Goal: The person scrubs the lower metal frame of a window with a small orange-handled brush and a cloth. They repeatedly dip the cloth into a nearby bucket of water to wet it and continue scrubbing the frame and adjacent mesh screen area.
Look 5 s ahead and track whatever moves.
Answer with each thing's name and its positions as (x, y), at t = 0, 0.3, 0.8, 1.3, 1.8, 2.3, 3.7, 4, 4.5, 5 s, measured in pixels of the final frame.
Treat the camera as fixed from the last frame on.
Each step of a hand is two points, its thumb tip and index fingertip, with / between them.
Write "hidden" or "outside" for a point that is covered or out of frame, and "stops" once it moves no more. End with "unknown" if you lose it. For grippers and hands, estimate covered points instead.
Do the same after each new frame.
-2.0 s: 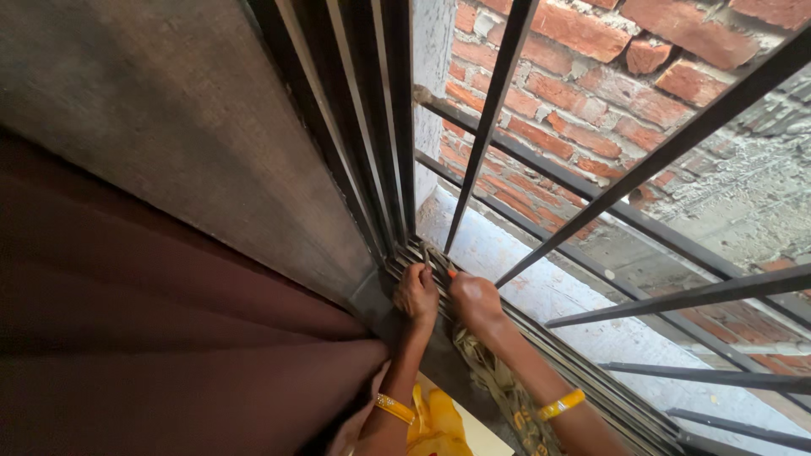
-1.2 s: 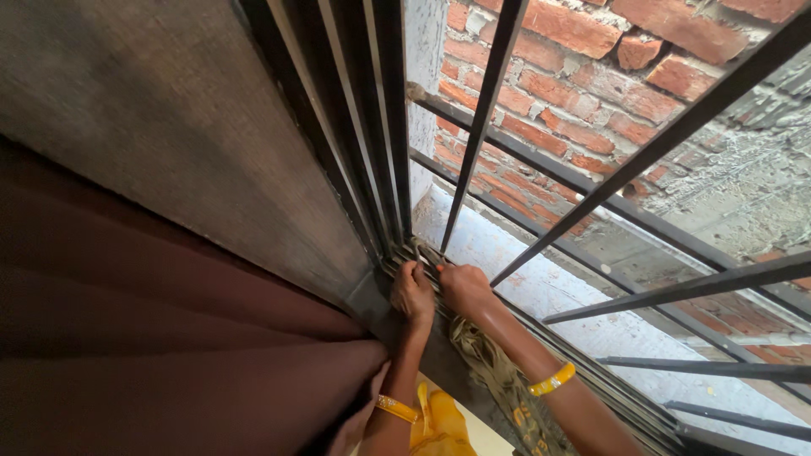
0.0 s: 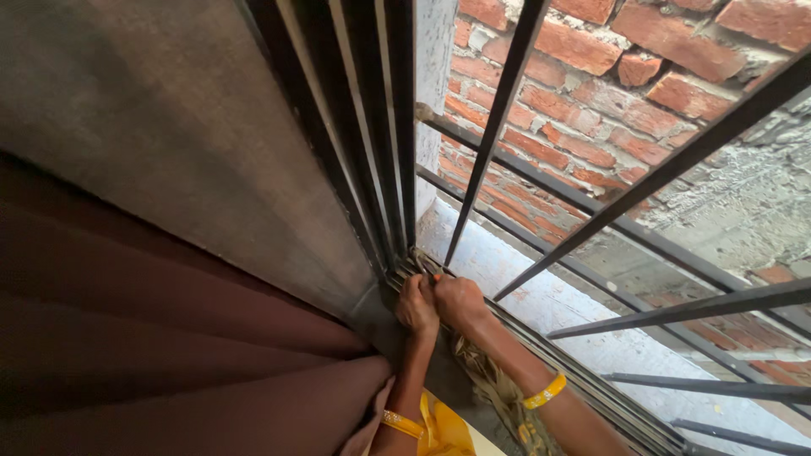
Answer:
olive-green patterned cloth: (482, 367) (483, 371) (497, 380) (530, 350) (625, 436) (599, 420) (616, 438) (625, 449) (619, 441) (622, 439)
orange-handled knife: (437, 275) (449, 282) (463, 290) (628, 410) outside outside outside stops
left hand: (425, 276)/(423, 277) (428, 280)/(425, 279) (443, 290)/(440, 287) (615, 406)/(626, 401) (654, 393)/(667, 381) (656, 396)/(662, 408) (653, 431)/(678, 439) (629, 431)/(646, 430) (669, 443)/(680, 455) outside/(676, 455)
right hand: (438, 292)/(443, 289) (451, 298)/(460, 297) (460, 296)/(470, 300) (603, 408)/(607, 398) outside outside outside/(659, 455) outside outside outside

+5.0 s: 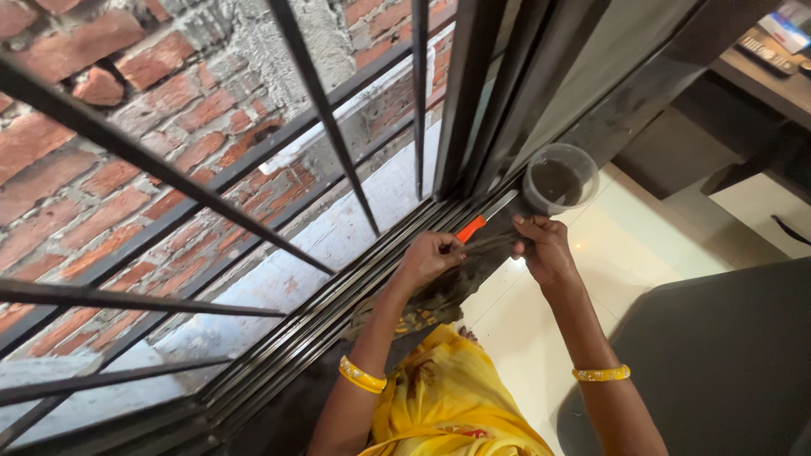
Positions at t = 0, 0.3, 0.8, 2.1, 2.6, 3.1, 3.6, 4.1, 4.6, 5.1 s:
olive-green patterned cloth: (444, 289) (449, 286) (543, 198) (552, 194) (431, 290) (544, 190) (543, 196) (532, 204) (550, 186) (538, 200)
left hand: (463, 257)/(462, 253) (508, 213)/(505, 211) (534, 181)/(534, 181) (537, 183)/(545, 171) (504, 219)/(509, 197) (512, 204)/(515, 192) (530, 188)/(529, 187) (527, 187)/(534, 176) (527, 195)/(529, 182) (533, 184)/(534, 184)
right hand: (519, 217)/(523, 230) (562, 189)/(558, 198) (561, 185)/(558, 180) (573, 176)/(572, 173) (527, 203)/(529, 200) (564, 185)/(559, 178) (542, 195)/(540, 190) (529, 202)/(528, 197) (572, 179)/(568, 169) (533, 200)/(536, 197)

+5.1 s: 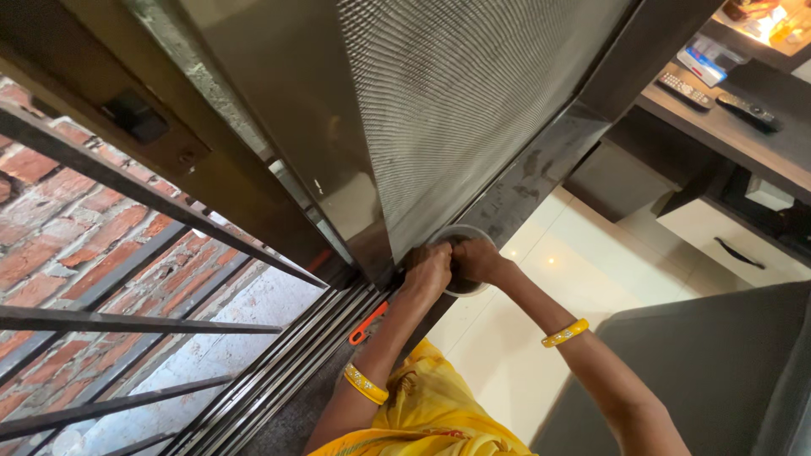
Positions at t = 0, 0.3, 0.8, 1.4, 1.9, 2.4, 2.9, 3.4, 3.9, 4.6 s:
olive-green patterned cloth: (456, 270) (458, 256) (452, 265) (452, 266) (464, 251) (452, 250) (450, 270) (463, 250) (471, 259) (473, 263)
left hand: (445, 258)/(448, 256) (434, 255)/(436, 227) (438, 259)/(442, 232) (440, 252)/(447, 231) (453, 263)/(463, 240) (449, 249)/(452, 227) (440, 257)/(450, 230) (468, 266)/(467, 227) (477, 241)/(468, 243) (463, 258)/(468, 251)
right hand: (456, 267)/(459, 263) (475, 246)/(472, 237) (459, 260)/(457, 255) (451, 269)/(452, 265) (474, 240)/(469, 232) (450, 269)/(457, 255) (451, 265)/(452, 261) (475, 247)/(471, 243) (475, 265)/(469, 256) (478, 261)/(474, 253)

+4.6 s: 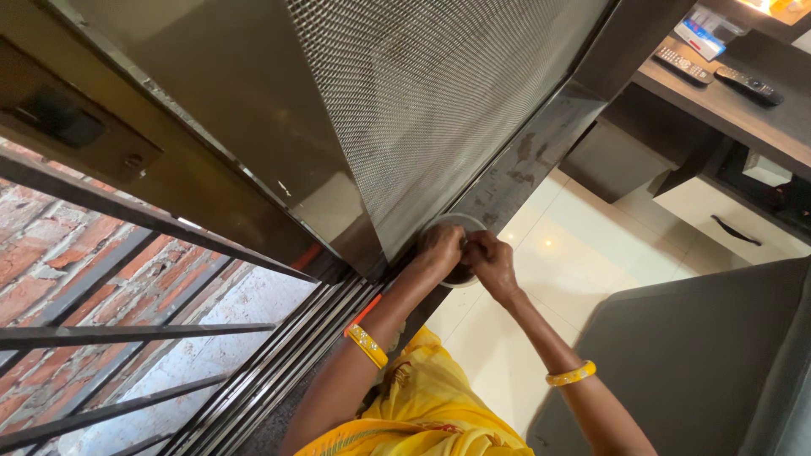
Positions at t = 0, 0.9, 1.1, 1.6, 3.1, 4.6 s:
olive-green patterned cloth: (465, 250) (465, 248) (464, 248) (467, 256) (324, 377) (351, 361)
orange-handled knife: (370, 307) (370, 307) (370, 307) (370, 307) (370, 307) (409, 281)
left hand: (456, 244)/(461, 237) (452, 241)/(467, 223) (459, 239)/(465, 226) (465, 228)/(459, 238) (277, 347)/(299, 312) (318, 334)/(324, 334)
right hand: (470, 248)/(466, 240) (479, 242)/(476, 236) (479, 242)/(476, 236) (475, 243)/(471, 237) (329, 348)/(324, 326) (398, 288)/(393, 281)

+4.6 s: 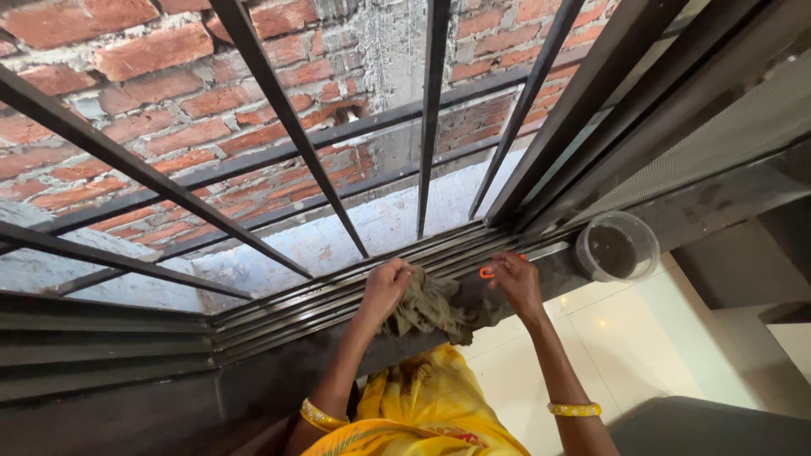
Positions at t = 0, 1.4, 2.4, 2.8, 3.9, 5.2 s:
olive-green patterned cloth: (426, 305) (410, 302) (396, 287) (391, 294) (413, 289) (423, 274)
orange-handled knife: (521, 258) (495, 277) (442, 295) (435, 276) (431, 326) (425, 292)
left hand: (408, 268)/(411, 270) (406, 257)/(401, 251) (386, 256)/(384, 259) (380, 262)/(379, 261) (403, 256)/(401, 249) (409, 249)/(411, 242)
right hand: (494, 263)/(491, 255) (472, 288)/(485, 290) (438, 299)/(444, 298) (436, 282)/(440, 272) (437, 311)/(426, 320) (442, 279)/(431, 279)

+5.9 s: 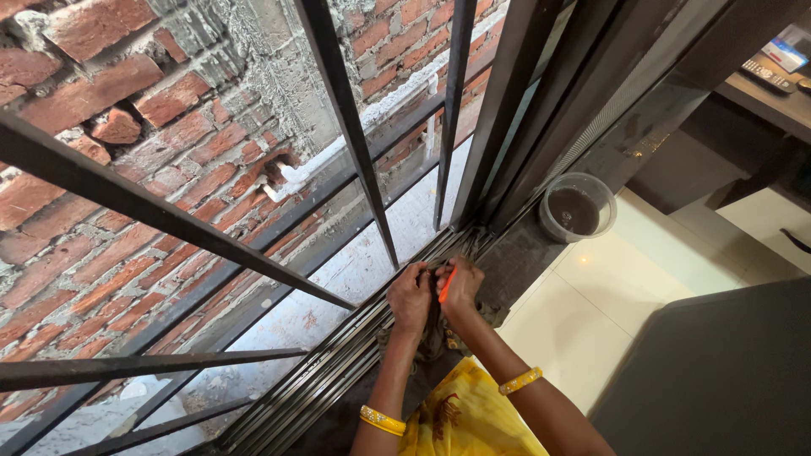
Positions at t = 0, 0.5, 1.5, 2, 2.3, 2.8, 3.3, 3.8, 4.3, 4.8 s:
olive-green patterned cloth: (437, 323) (436, 327) (437, 327) (440, 321) (441, 325) (437, 329) (435, 327) (446, 320) (448, 312) (457, 311)
orange-handled knife: (451, 275) (454, 260) (450, 269) (462, 253) (455, 260) (452, 267) (452, 271) (472, 282) (515, 256) (498, 248)
right hand: (461, 256)/(452, 263) (469, 245)/(455, 250) (460, 252)/(452, 259) (478, 240)/(464, 244) (466, 247)/(456, 252) (465, 252)/(452, 258) (463, 255)/(453, 263) (472, 266)/(458, 274) (538, 266)/(529, 256) (524, 262)/(519, 261)

